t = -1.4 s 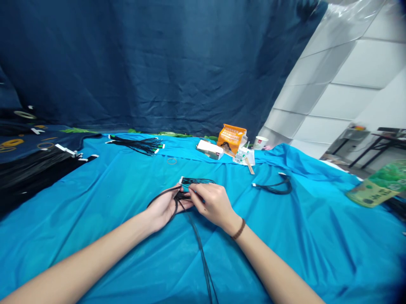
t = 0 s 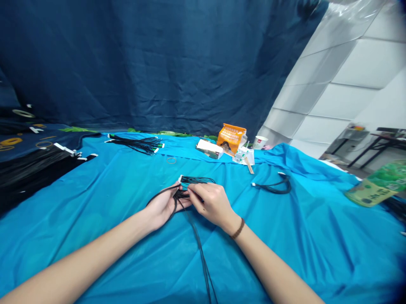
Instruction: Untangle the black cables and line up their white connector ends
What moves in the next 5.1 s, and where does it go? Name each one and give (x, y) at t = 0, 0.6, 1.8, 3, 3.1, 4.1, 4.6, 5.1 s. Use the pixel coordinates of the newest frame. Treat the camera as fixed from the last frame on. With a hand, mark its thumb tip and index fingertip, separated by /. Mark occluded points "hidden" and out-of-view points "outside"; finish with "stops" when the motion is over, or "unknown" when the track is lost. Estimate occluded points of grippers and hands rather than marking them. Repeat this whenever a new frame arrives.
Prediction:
black cable bundle with white connectors: (182, 193) (182, 192) (184, 190) (184, 192) (183, 191) (185, 186) stops
left hand: (181, 184)/(186, 186) (182, 185)/(183, 185) (178, 182)/(179, 186) (180, 185)/(181, 188) (180, 185)/(181, 188) (177, 184)/(177, 186) (175, 180)/(175, 183) (175, 178)/(175, 183)
right hand: (190, 192)/(186, 192) (190, 193)/(187, 191) (216, 173)/(212, 170) (202, 184)/(197, 180) (202, 184)/(197, 180) (225, 171)/(220, 165) (230, 161)/(226, 164) (221, 166)/(217, 169)

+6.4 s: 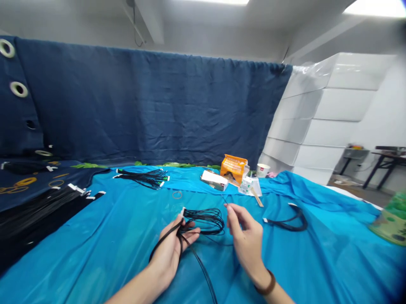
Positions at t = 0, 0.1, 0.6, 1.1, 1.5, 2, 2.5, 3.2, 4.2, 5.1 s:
black cable bundle with white connectors: (193, 225) (193, 226) (193, 226) (185, 214) (187, 216) (192, 222) (190, 219) (187, 219) (192, 220) (188, 219)
left hand: (184, 217)/(185, 222) (185, 218)/(186, 222) (185, 217)/(187, 220) (176, 211)/(178, 213) (177, 214)/(179, 217) (185, 218)/(185, 223) (184, 217)/(183, 221) (181, 215)/(181, 219) (182, 218)/(183, 221) (179, 217)/(180, 220)
right hand: (229, 210)/(225, 208) (224, 219)/(219, 213) (220, 226)/(214, 220) (240, 200)/(235, 199) (240, 200)/(234, 199) (221, 224)/(215, 216) (236, 203)/(232, 203) (237, 202)/(234, 203) (238, 200)/(232, 200) (232, 203)/(226, 202)

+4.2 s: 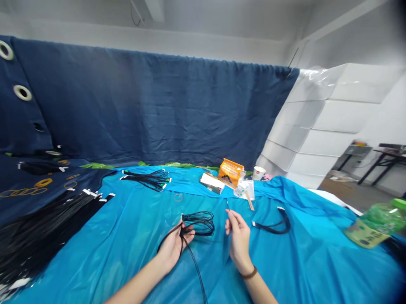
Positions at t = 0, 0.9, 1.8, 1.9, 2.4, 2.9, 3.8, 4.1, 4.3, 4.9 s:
black cable bundle with white connectors: (191, 226) (188, 225) (186, 222) (187, 223) (189, 224) (188, 223) (186, 218) (185, 218) (184, 223) (189, 229)
right hand: (230, 212)/(226, 210) (225, 216)/(221, 212) (221, 216)/(218, 214) (221, 216)/(218, 214) (226, 214)/(223, 211) (238, 208)/(237, 208) (216, 223)/(213, 223) (212, 225)/(210, 226) (208, 227)/(205, 230) (205, 230)/(200, 230)

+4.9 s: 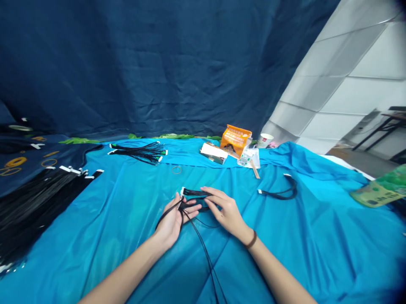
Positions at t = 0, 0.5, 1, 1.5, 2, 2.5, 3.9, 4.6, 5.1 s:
black cable bundle with white connectors: (189, 202) (190, 200) (186, 198) (185, 199) (179, 194) (179, 186) (176, 187) (180, 193) (177, 190)
left hand: (182, 194)/(186, 199) (184, 195)/(186, 196) (179, 197)/(179, 196) (179, 198)/(178, 197) (173, 193)/(173, 191) (170, 185)/(173, 183) (169, 188)/(170, 187) stops
right hand: (207, 202)/(201, 202) (208, 198)/(203, 200) (212, 197)/(208, 198) (213, 199)/(205, 196) (232, 190)/(225, 189) (234, 199)/(228, 182) (206, 188)/(204, 192) (202, 195)/(199, 197) (206, 193)/(199, 192)

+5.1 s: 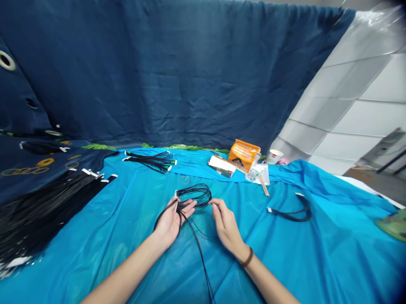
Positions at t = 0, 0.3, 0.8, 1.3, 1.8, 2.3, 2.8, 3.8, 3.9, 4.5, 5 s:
black cable bundle with white connectors: (187, 201) (186, 201) (188, 203) (190, 203) (186, 202) (197, 214) (198, 215) (199, 216) stops
left hand: (180, 200)/(182, 199) (179, 201)/(181, 200) (181, 203)/(182, 203) (182, 203)/(183, 203) (179, 201)/(180, 199) (192, 207)/(193, 207) (196, 209)/(198, 210) (197, 209)/(200, 211) (198, 210)/(200, 210) (200, 210)/(203, 212) (200, 209)/(204, 211)
right hand: (214, 207)/(208, 205) (214, 209)/(207, 202) (215, 206)/(214, 207) (217, 205)/(212, 203) (219, 204)/(214, 202) (205, 216)/(203, 217) (205, 217)/(203, 218) (205, 219)/(202, 219) (205, 218)/(202, 219) (207, 215)/(204, 217) (207, 216)/(204, 217)

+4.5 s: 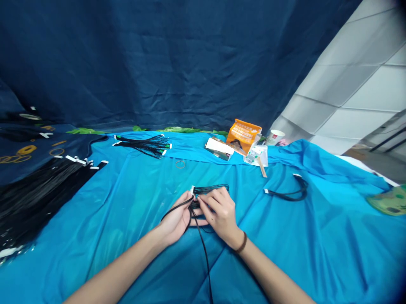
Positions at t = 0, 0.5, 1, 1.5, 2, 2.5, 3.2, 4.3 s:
left hand: (194, 195)/(197, 196) (193, 194)/(198, 195) (195, 196)/(199, 198) (188, 190)/(188, 190) (188, 194)/(188, 194) (189, 195)/(189, 194) (187, 191)/(189, 195) (193, 195)/(195, 198)
right hand: (201, 199)/(198, 201) (201, 200)/(198, 201) (201, 202)/(197, 203) (198, 207)/(191, 201) (193, 217)/(186, 212) (196, 213)/(189, 207) (201, 201)/(198, 207) (199, 205)/(196, 206)

